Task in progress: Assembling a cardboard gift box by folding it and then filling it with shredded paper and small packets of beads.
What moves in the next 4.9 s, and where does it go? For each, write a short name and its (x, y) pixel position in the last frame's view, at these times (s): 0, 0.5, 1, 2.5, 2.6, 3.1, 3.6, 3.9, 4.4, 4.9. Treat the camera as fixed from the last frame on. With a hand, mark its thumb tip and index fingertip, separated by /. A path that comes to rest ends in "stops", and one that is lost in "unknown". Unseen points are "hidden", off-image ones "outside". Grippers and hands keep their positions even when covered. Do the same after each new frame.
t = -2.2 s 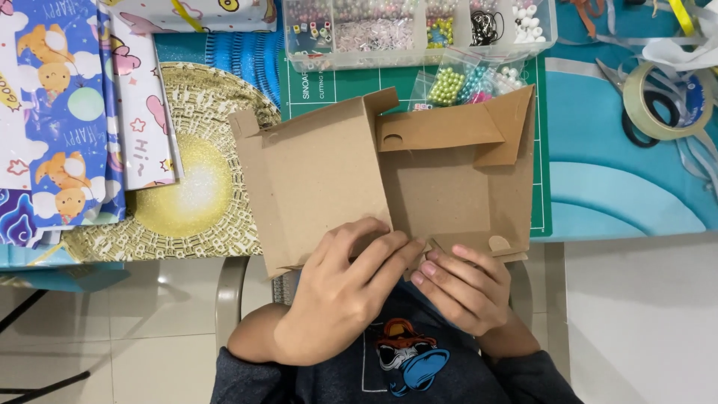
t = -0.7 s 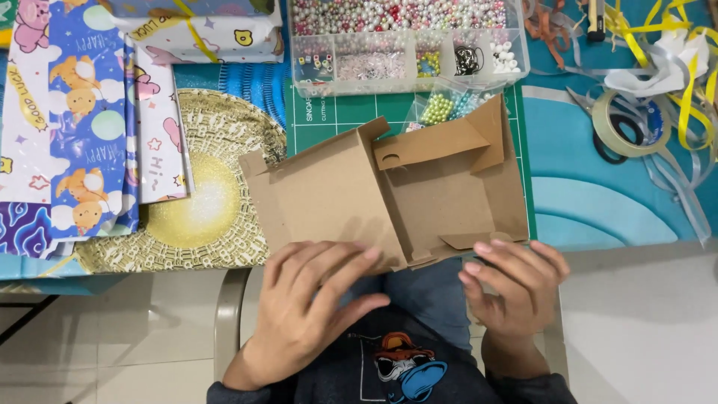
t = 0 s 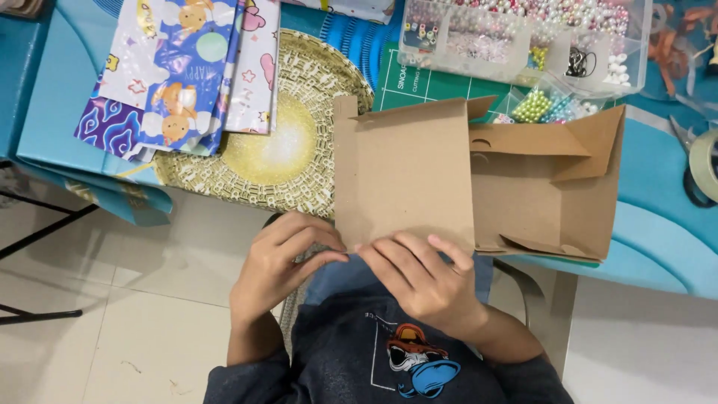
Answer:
brown cardboard gift box: (473, 182) (466, 183) (473, 184) (521, 99) (524, 107) (520, 124) (592, 129) (573, 147) (561, 170) (562, 167)
left hand: (348, 259)/(338, 248) (364, 273)/(353, 257) (368, 274)/(381, 262) (426, 115)/(431, 41) (441, 86)/(467, 27) (489, 40)/outside (478, 245)/(500, 189) (435, 228)/(448, 204) (429, 233)/(427, 248) (427, 241)/(412, 262)
right hand: (368, 251)/(363, 247) (375, 285)/(377, 288) (387, 293)/(385, 294) (515, 251)/(523, 224) (548, 242)/(557, 225) (630, 98)/(692, 56) (716, 177)/outside (711, 221)/outside (669, 205)/(710, 205) (667, 202)/outside

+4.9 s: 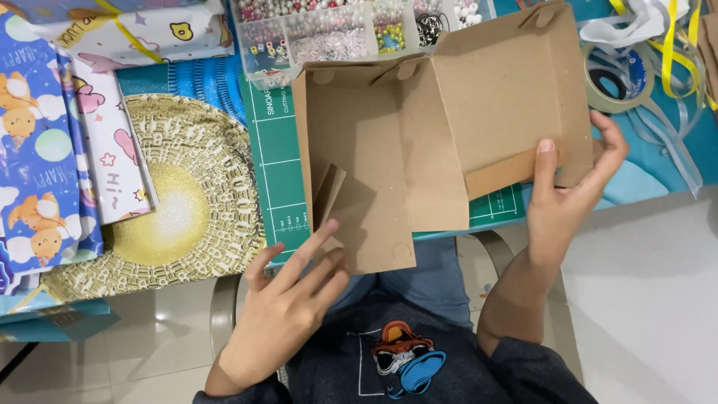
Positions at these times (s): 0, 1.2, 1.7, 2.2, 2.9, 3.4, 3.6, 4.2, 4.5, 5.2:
brown cardboard gift box: (438, 144) (415, 136) (413, 129) (423, 127) (424, 128) (426, 132) (431, 136) (420, 138) (412, 137) (400, 143)
left hand: (338, 262)/(331, 288) (392, 255)/(390, 257) (424, 245)/(418, 220) (434, 220)/(438, 199) (407, 232)/(426, 219) (416, 228)/(428, 218) (407, 232)/(425, 227) (433, 239)/(429, 223) (368, 273)/(356, 232) (310, 248)/(327, 230)
right hand: (549, 140)/(602, 120) (428, 201)/(432, 201) (428, 246)/(430, 223) (422, 252)/(433, 248) (427, 221)/(432, 230) (431, 221)/(437, 228) (434, 222)/(438, 232) (426, 213)/(442, 209) (422, 212)/(429, 213) (349, 255)/(342, 256)

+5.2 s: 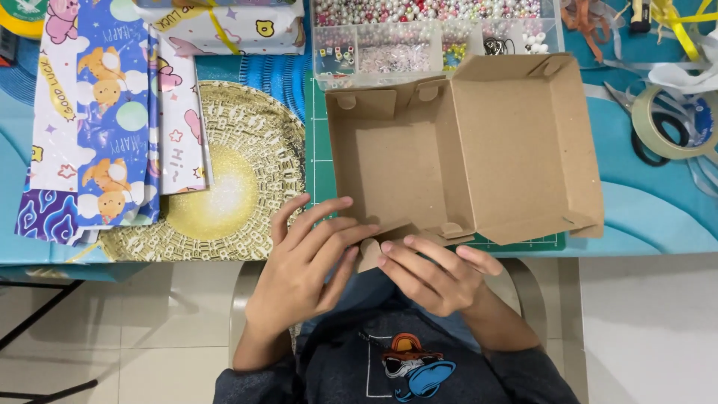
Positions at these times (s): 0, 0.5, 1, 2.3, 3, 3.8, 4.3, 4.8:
brown cardboard gift box: (462, 157) (464, 158) (462, 157) (458, 145) (396, 151) (395, 153) (395, 149) (388, 151)
left hand: (355, 245)/(373, 230) (360, 254)/(387, 228) (366, 255)/(390, 225) (373, 242)/(374, 232) (402, 276)/(370, 234) (487, 246)/(491, 235) (482, 230)/(484, 237) (467, 231)/(483, 226)
right hand: (390, 258)/(382, 258) (400, 265)/(388, 264) (381, 259)/(379, 256) (392, 239)/(395, 248) (563, 245)/(569, 240) (512, 237)/(510, 230) (496, 236)/(509, 234) (485, 247)/(496, 238)

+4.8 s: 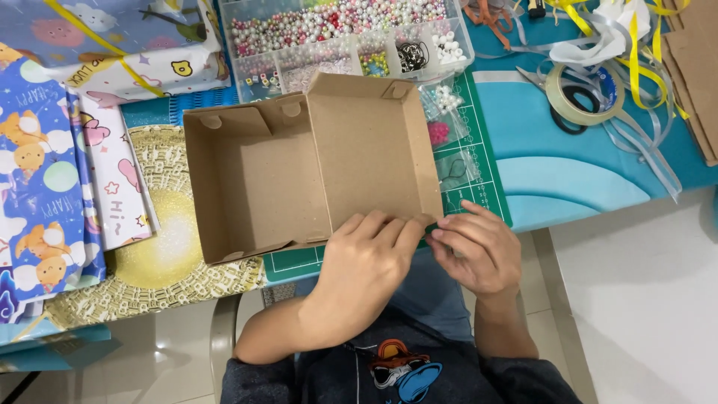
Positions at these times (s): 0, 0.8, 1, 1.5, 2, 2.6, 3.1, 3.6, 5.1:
brown cardboard gift box: (314, 166) (312, 170) (308, 173) (318, 169) (320, 169) (314, 166) (322, 169) (333, 92) (276, 46)
left hand: (409, 227)/(421, 220) (408, 225)/(423, 214) (403, 227)/(418, 213) (401, 223)/(412, 232) (426, 214)/(418, 234) (402, 225)/(392, 224) (206, 230)/(231, 220) (340, 264)/(336, 242) (265, 222)/(250, 200)
right hand: (429, 239)/(436, 229) (426, 218)/(436, 218) (419, 224)/(429, 219) (420, 230)/(435, 239) (435, 217)/(440, 227) (432, 218)/(430, 208) (462, 187)/(455, 187) outside outside

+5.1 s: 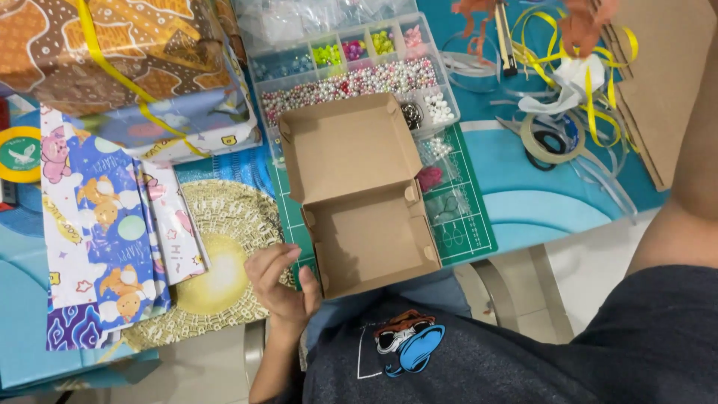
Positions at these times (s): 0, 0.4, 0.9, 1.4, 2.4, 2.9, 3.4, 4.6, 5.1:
bunch of orange-brown shredded paper: (583, 22) (370, 147) (354, 250) (370, 248) (377, 246) (381, 254) (374, 246) stops
left hand: (308, 270)/(296, 253) (274, 299)/(225, 230) (311, 287)/(297, 221) (319, 347)/(268, 245) (348, 321)/(333, 279) (351, 231)/(346, 216) (301, 228)/(288, 208) (295, 225)/(292, 218) (285, 215)/(287, 207)
right hand: (405, 33)/outside (361, 218)/(350, 160) (391, 253)/(365, 233) (354, 173)/(337, 165) (430, 174)/(409, 181) (389, 248)/(383, 232) (526, 8)/outside (532, 26)/(531, 25) unknown

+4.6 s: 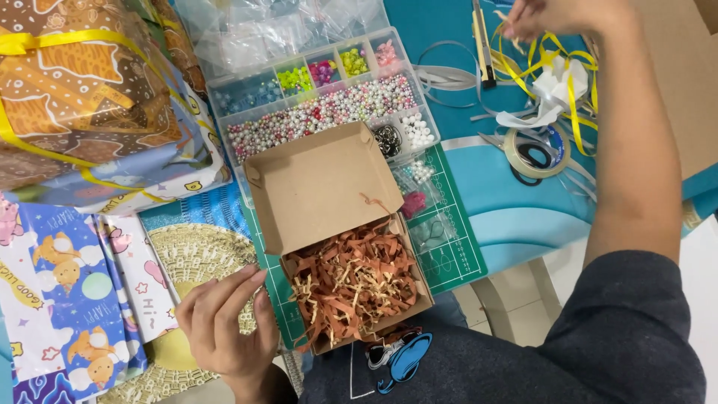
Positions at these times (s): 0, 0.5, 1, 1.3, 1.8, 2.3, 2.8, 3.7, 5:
left hand: (261, 287)/(258, 280) (249, 278)/(250, 269) (245, 291)/(248, 276) (244, 322)/(249, 308) (321, 343)/(310, 305) (310, 324)/(317, 313) (403, 382)/(348, 327) (285, 368)/(278, 311) outside/(342, 328)

